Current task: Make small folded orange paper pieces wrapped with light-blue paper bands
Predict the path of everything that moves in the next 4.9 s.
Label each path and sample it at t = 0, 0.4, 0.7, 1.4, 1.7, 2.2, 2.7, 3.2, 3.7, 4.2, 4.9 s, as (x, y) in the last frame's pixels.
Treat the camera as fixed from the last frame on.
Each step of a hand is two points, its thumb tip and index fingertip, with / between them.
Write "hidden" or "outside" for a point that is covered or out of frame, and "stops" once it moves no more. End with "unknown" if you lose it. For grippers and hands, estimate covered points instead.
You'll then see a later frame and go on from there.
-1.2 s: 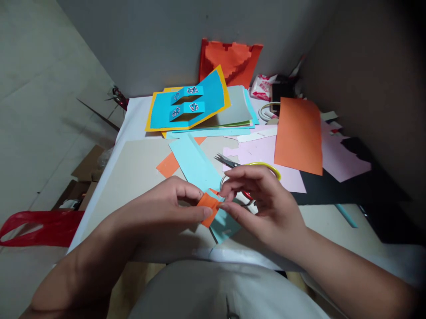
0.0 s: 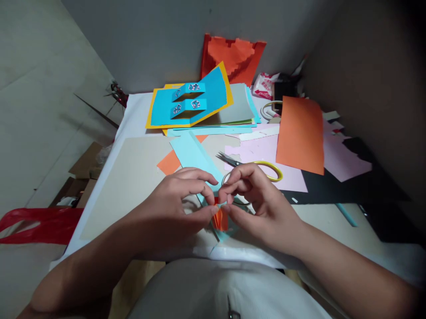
small folded orange paper piece with light-blue band: (219, 215) (219, 218) (219, 219) (217, 214) (217, 216) (215, 213) (208, 192) (205, 187) (210, 193) (221, 208) (219, 218)
left hand: (217, 207)/(213, 211) (211, 212)/(218, 216) (217, 212)/(220, 217) (215, 206)/(218, 209) (215, 208)/(217, 210) (213, 208)/(217, 209) (203, 187)/(209, 192) (198, 181)/(204, 187) (202, 187)/(211, 195) (215, 197)/(220, 208) (213, 204)/(219, 213)
right hand: (227, 206)/(232, 189) (225, 206)/(231, 189) (225, 205)/(231, 189) (220, 203)/(218, 207) (220, 204)/(218, 210) (218, 204)/(216, 206) (217, 211)/(206, 193) (218, 226)/(205, 186) (222, 205)/(216, 178) (234, 198)/(223, 202) (227, 203)/(221, 209)

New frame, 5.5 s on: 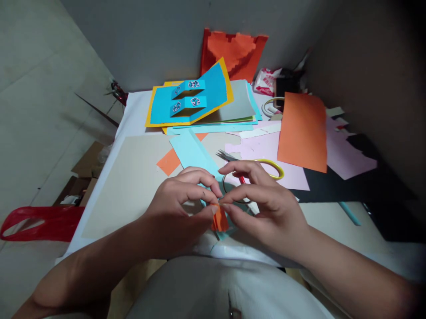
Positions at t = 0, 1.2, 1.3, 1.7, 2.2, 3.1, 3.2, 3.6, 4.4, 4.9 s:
small folded orange paper piece with light-blue band: (220, 218) (220, 217) (220, 215) (221, 210) (221, 208) (224, 206) (225, 209) (220, 214) (222, 201) (219, 200)
left hand: (212, 203)/(220, 214) (214, 201)/(221, 213) (213, 201)/(221, 212) (212, 197)/(221, 207) (214, 196)/(223, 205) (215, 196)/(224, 205) (218, 198)/(227, 208) (209, 206)/(229, 209) (217, 201)/(223, 197) (211, 196)/(219, 200)
right hand: (228, 202)/(223, 209) (229, 201)/(222, 205) (230, 198)/(224, 204) (235, 195)/(228, 199) (223, 203)/(225, 196) (232, 194)/(223, 190) (231, 198)/(227, 197) (228, 205)/(232, 209) (233, 195)/(233, 200) (226, 198)/(227, 201)

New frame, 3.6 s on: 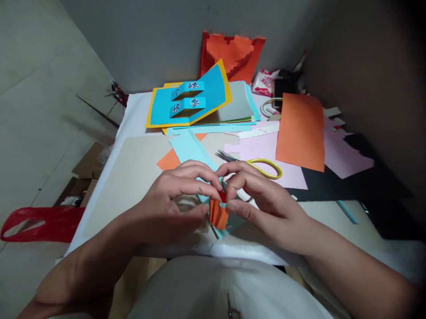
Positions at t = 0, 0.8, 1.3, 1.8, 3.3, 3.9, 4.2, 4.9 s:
small folded orange paper piece with light-blue band: (218, 212) (221, 199) (218, 198) (220, 199) (215, 205) stops
left hand: (208, 204)/(227, 207) (216, 199)/(222, 196) (210, 195)/(217, 199) (211, 198)/(219, 198) (224, 207)/(222, 207) (221, 200)/(216, 201) (221, 192)/(218, 203) (222, 208)/(221, 206)
right hand: (227, 203)/(230, 206) (231, 193)/(232, 198) (225, 197)/(225, 199) (226, 191)/(224, 199) (225, 199)/(218, 198) (224, 195)/(218, 197) (222, 196)/(219, 196) (221, 197)/(223, 202)

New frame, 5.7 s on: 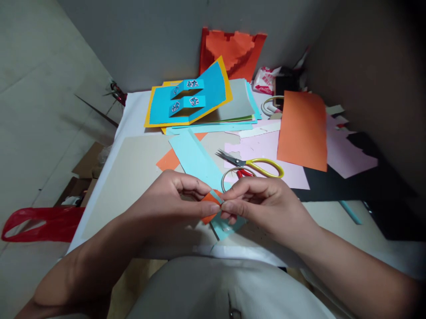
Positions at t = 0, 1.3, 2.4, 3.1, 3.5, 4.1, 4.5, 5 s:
small folded orange paper piece with light-blue band: (211, 206) (210, 201) (216, 205) (220, 204) (220, 199) (217, 225) (215, 235) (217, 232)
left hand: (221, 210)/(219, 206) (224, 214)/(219, 221) (226, 211)/(225, 226) (221, 197)/(222, 183) (214, 196)/(221, 195) (205, 208)/(207, 220) (205, 216)/(202, 229) (208, 217)/(203, 225)
right hand: (217, 208)/(225, 207) (225, 195)/(223, 200) (231, 186)/(222, 194) (231, 193)/(228, 205) (228, 197)/(223, 205) (217, 210)/(217, 213) (219, 221)/(218, 222) (222, 217)/(222, 222)

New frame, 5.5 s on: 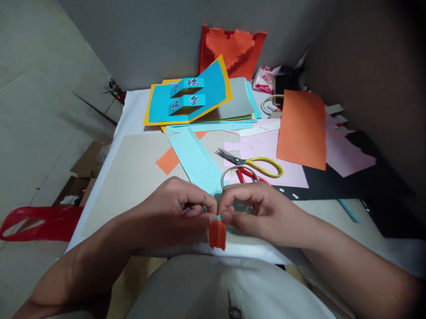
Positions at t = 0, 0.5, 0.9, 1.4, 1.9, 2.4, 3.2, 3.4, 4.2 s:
small folded orange paper piece with light-blue band: (217, 233) (217, 226) (220, 225) (218, 222) (219, 219) (218, 216) (210, 206) (211, 204) (209, 196)
thin roll of white tape: (240, 183) (240, 183) (240, 183) (240, 183) (240, 183) (240, 183) (240, 183) (240, 183) (235, 172)
left hand: (213, 218)/(205, 227) (209, 213)/(212, 218) (209, 215)/(211, 219) (211, 211)/(208, 217) (200, 210)/(210, 216) (206, 208)/(207, 215) (208, 197)/(206, 204) (209, 195)/(206, 200) (208, 183)/(205, 182)
right hand: (223, 218)/(223, 223) (221, 211)/(224, 216) (222, 211)/(224, 216) (221, 211)/(221, 216) (224, 210)/(222, 215) (222, 208)/(220, 212) (235, 194)/(242, 195) (235, 196)/(240, 203) (232, 188)/(234, 195)

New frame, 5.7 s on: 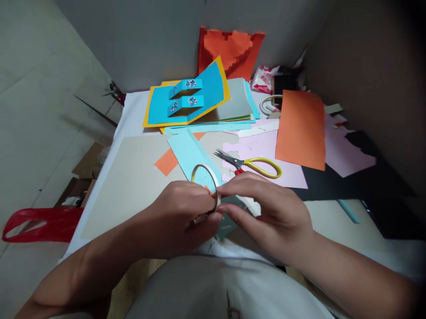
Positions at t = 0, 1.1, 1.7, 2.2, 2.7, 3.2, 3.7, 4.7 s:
small folded orange paper piece with light-blue band: (208, 191) (208, 191) (208, 191) (208, 191) (215, 202) (218, 201) (215, 201) (212, 197)
thin roll of white tape: (206, 189) (214, 207) (211, 206) (232, 195) (250, 186) stops
left hand: (214, 215)/(196, 225) (212, 219)/(190, 232) (214, 199)/(208, 219) (209, 183)/(200, 194) (209, 197)/(200, 207) (210, 198)/(203, 207) (209, 197)/(207, 203) (204, 197)/(206, 205)
right hand: (225, 205)/(219, 199) (231, 217)/(223, 218) (232, 195)/(233, 178) (224, 193)/(225, 182) (211, 208)/(219, 198) (216, 202)/(231, 188) (212, 203)/(229, 186) (224, 200)/(222, 194)

